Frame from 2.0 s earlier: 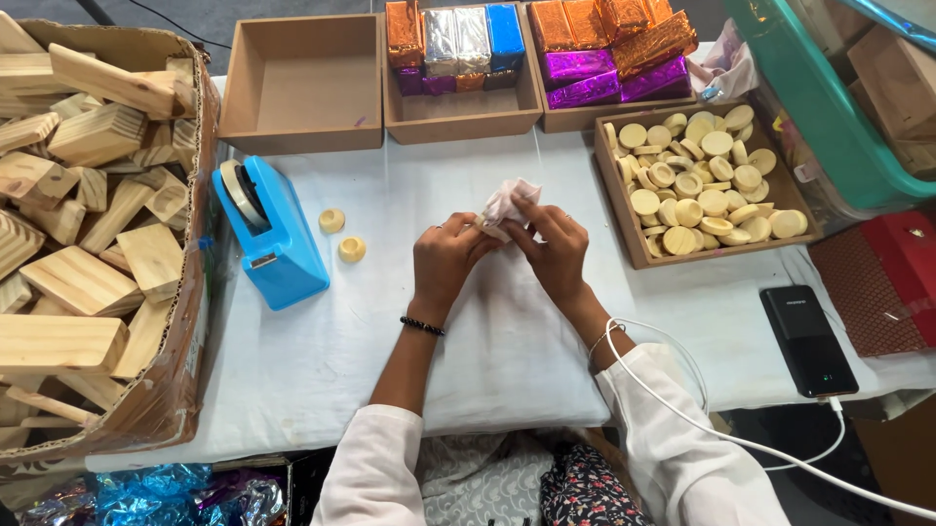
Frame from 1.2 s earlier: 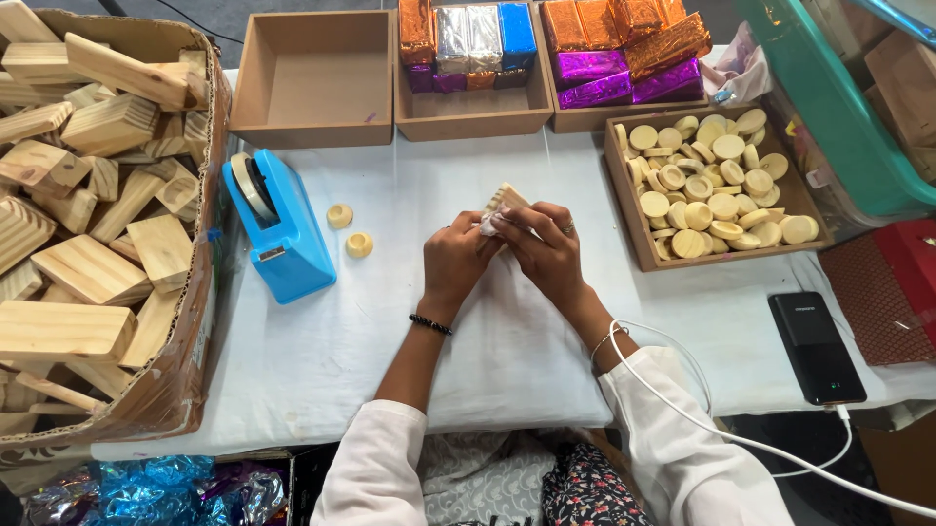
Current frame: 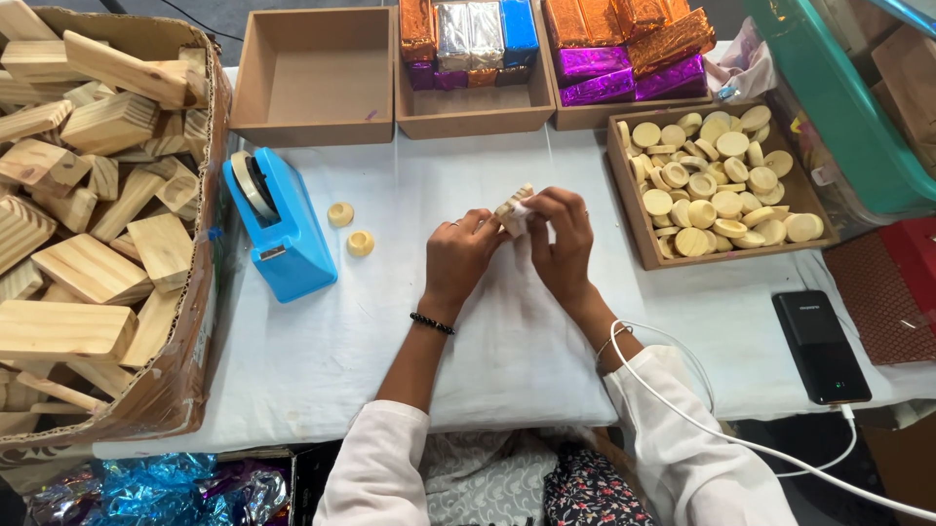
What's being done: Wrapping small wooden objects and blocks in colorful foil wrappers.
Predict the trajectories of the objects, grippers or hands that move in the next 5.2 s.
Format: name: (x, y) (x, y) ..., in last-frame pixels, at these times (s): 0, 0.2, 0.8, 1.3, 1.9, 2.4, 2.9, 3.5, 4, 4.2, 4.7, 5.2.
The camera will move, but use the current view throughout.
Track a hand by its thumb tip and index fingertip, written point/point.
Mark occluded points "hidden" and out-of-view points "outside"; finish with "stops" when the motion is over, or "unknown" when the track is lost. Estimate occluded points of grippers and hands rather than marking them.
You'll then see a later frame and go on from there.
small pale pink cloth: (518, 216) (523, 212) (524, 219) (525, 207) (526, 210) (536, 196) (532, 202) (545, 190) (538, 193) (542, 195) (556, 187) (548, 192)
left hand: (511, 231)/(498, 218) (507, 232)/(496, 211) (499, 225)/(486, 196) (509, 228)/(510, 206) (495, 221)/(485, 196) (506, 228)/(509, 203) (495, 219)/(487, 193) (505, 226)/(498, 212) (495, 222)/(486, 198) (493, 221)/(486, 187) (508, 229)/(506, 207) (497, 226)/(493, 202)
right hand: (534, 214)/(528, 202) (538, 211)/(526, 202) (529, 227)/(514, 221) (537, 220)/(519, 213) (533, 221)/(513, 214) (547, 209)/(526, 201) (536, 215)/(521, 207) (550, 205)/(529, 193) (552, 211)/(528, 194) (554, 211)/(532, 196) (560, 200)/(543, 190) (555, 201)/(536, 188)

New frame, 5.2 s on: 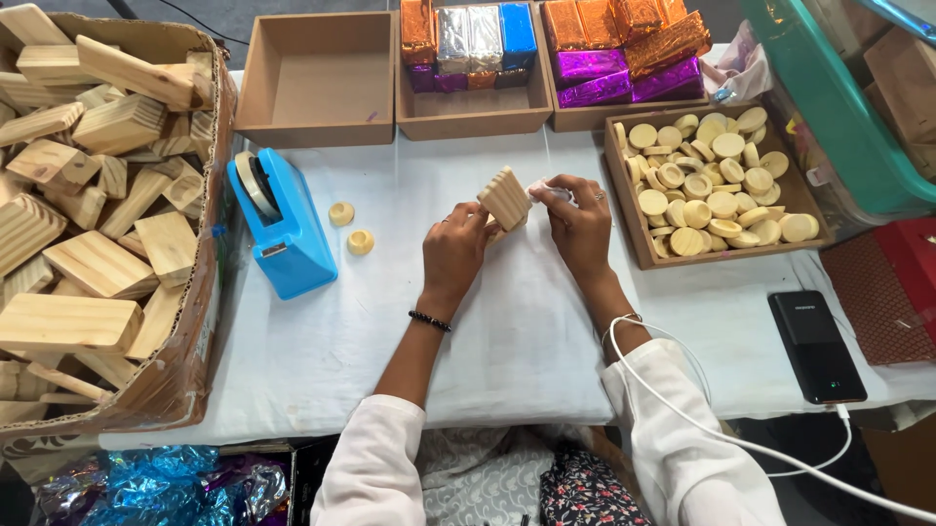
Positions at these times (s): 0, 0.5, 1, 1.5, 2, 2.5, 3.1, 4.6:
wooden two-well box with swivel lid: (503, 206) (514, 213) (510, 217) (503, 213) (491, 203) (497, 198) (530, 208) (516, 203)
small pale pink cloth: (544, 191) (540, 184) (539, 193) (513, 205) (509, 214) (503, 214) hidden (522, 207)
left hand: (495, 225)/(490, 202) (501, 227)/(504, 207) (495, 227)/(504, 209) (502, 226)/(501, 217) (486, 226)/(485, 213) (487, 221)/(485, 202) (514, 252)/(515, 204) (510, 256)/(509, 200)
right hand: (551, 201)/(532, 187) (544, 192)/(540, 175) (538, 205)/(524, 193) (516, 220)/(498, 209) (516, 231)/(493, 217) (519, 228)/(499, 218) (570, 204)/(560, 170) (527, 238)/(513, 206)

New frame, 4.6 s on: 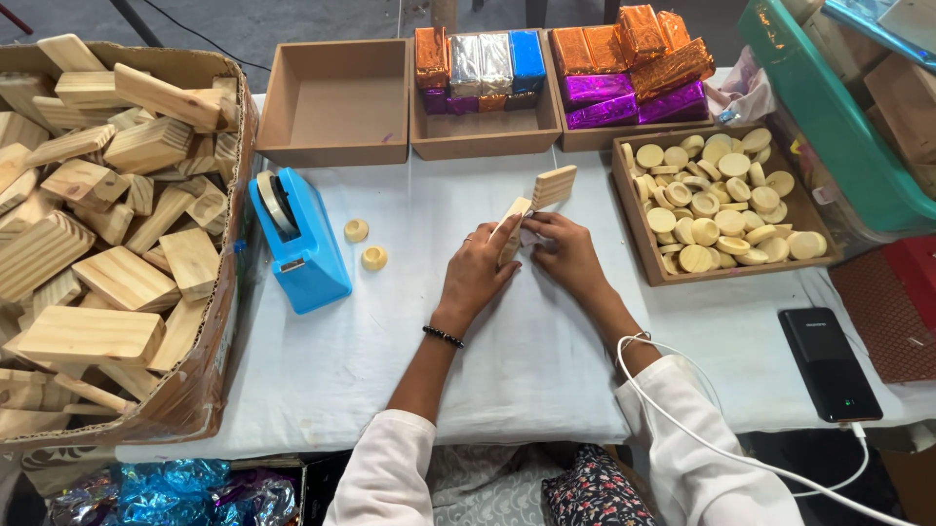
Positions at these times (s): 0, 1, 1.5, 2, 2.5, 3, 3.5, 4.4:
small pale pink cloth: (529, 221) (530, 218) (539, 229) (536, 225) (533, 220) (534, 221) (535, 223) (513, 250)
right hand: (534, 251)/(520, 219) (532, 237)/(525, 220) (537, 240)/(535, 222) (535, 233)/(533, 220) (535, 230)/(538, 218) (532, 234)/(535, 218) (542, 220)/(544, 233) (519, 245)/(531, 244)

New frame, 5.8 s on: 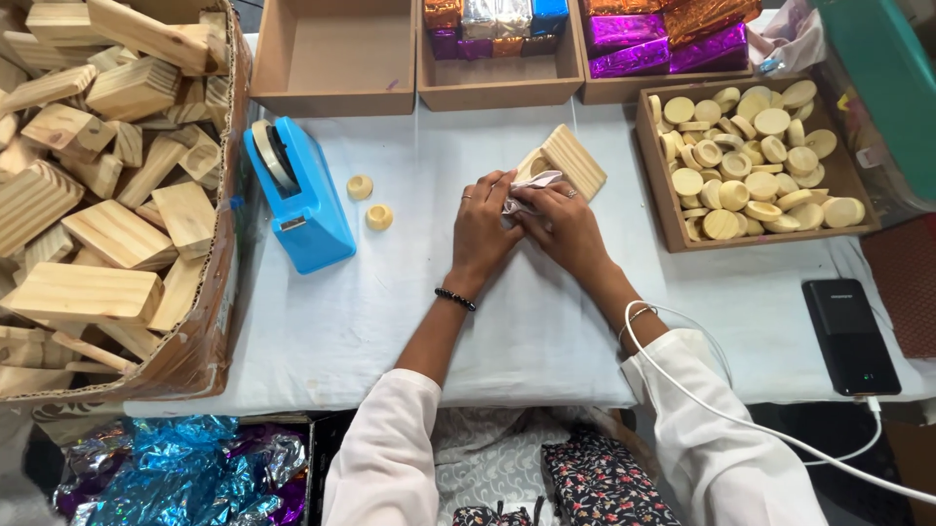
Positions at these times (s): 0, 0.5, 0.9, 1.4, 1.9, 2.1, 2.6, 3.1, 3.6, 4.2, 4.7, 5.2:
small pale pink cloth: (529, 190) (524, 196) (517, 199) (598, 175) (568, 192) (588, 165) (546, 175) (523, 195) (534, 188) (524, 200) (511, 202) (522, 201)
left hand: (525, 225)/(514, 171) (521, 227)/(517, 172) (521, 214)/(518, 168) (525, 209)/(495, 156) (526, 211)/(503, 176) (524, 217)/(504, 174) (521, 217)/(504, 173) (523, 219)/(509, 178) (523, 220)/(509, 179) (524, 215)/(506, 179) (524, 221)/(504, 188) (516, 210)/(512, 180)
right hand: (521, 215)/(519, 191) (536, 220)/(527, 213) (523, 208)/(521, 200) (635, 162)/(610, 150) (577, 173)/(573, 164) (615, 162)/(601, 143) (552, 187)/(546, 160) (538, 213)/(527, 189) (536, 200)/(535, 181) (530, 210)/(526, 199) (527, 212)/(517, 195) (533, 212)/(537, 187)

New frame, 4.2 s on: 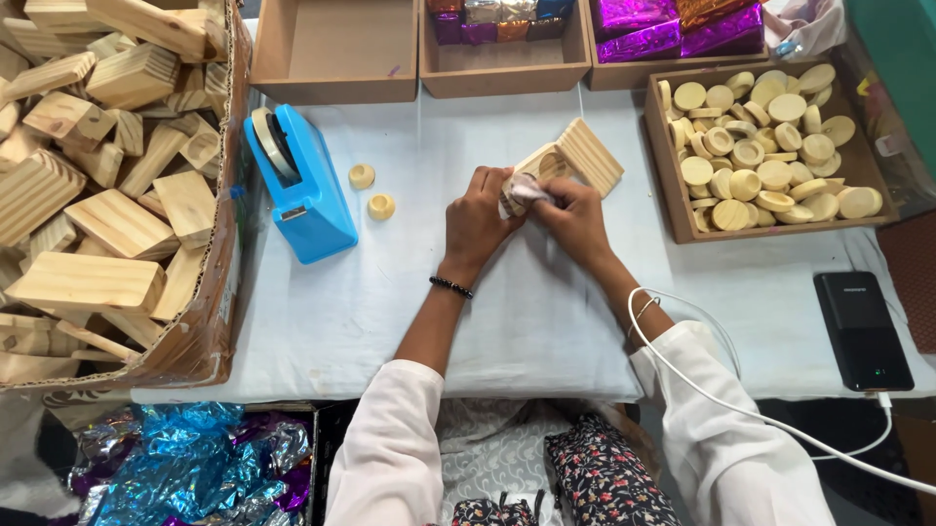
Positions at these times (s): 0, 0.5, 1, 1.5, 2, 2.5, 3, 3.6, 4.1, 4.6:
wooden two-well box with swivel lid: (553, 162) (554, 164) (555, 159) (554, 162) (542, 171) (527, 181) (549, 176) (549, 168) (555, 179) (563, 180)
small pale pink cloth: (526, 191) (514, 193) (525, 192) (523, 195) (546, 170) (563, 168) (620, 151) (577, 176) (593, 168) (596, 141)
left hand: (526, 207)/(509, 170) (527, 213)/(507, 179) (518, 201)/(515, 171) (517, 198)/(513, 169) (513, 209)/(504, 165) (475, 203)/(491, 168) (500, 204)/(516, 170) (535, 213)/(528, 168) (520, 208)/(534, 168) (511, 202)/(531, 166)
right hand: (533, 201)/(529, 190) (530, 204)/(520, 186) (536, 203)/(540, 178) (528, 205)/(524, 197) (566, 174)/(556, 173) (580, 171)/(569, 169) (641, 153)/(628, 129) (608, 171)/(579, 160) (618, 168)/(591, 148) (613, 151)/(604, 144)

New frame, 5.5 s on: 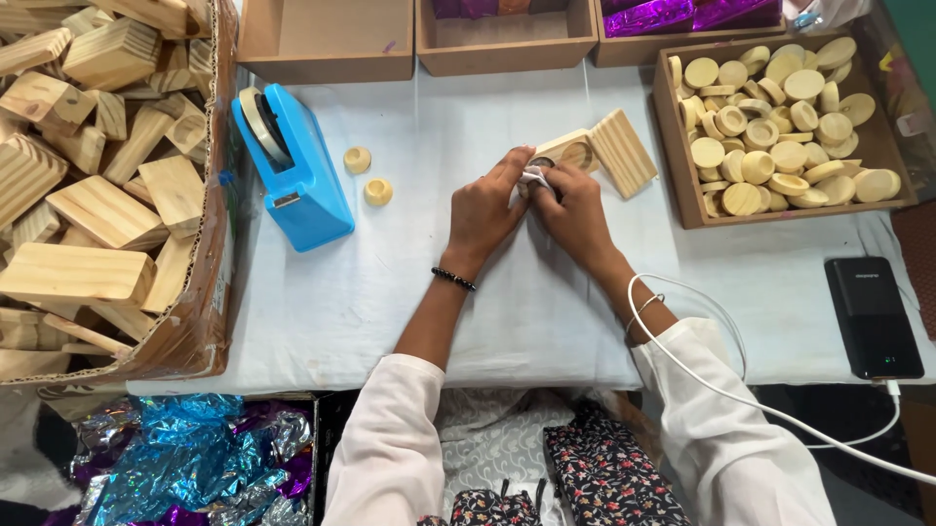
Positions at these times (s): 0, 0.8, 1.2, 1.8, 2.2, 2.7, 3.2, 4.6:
wooden two-well box with swivel lid: (572, 153) (575, 155) (573, 156) (560, 169) (551, 171) (548, 163) (556, 163) (554, 157)
small pale pink cloth: (532, 178) (532, 190) (530, 191) (513, 202) (542, 210) (574, 169) (577, 169) (570, 164)
left hand: (529, 194)/(533, 148) (529, 193)/(534, 145) (528, 198)/(534, 145) (503, 202)/(535, 154) (504, 206)/(538, 159) (512, 208)/(536, 154) (521, 209)/(554, 157) (533, 200)/(530, 146)
right hand: (535, 186)/(531, 171) (534, 194)/(546, 186) (535, 197)/(540, 181) (524, 209)/(522, 190) (555, 191)/(550, 208) (586, 169)/(577, 154) (590, 169)/(588, 157) (566, 176)/(565, 158)

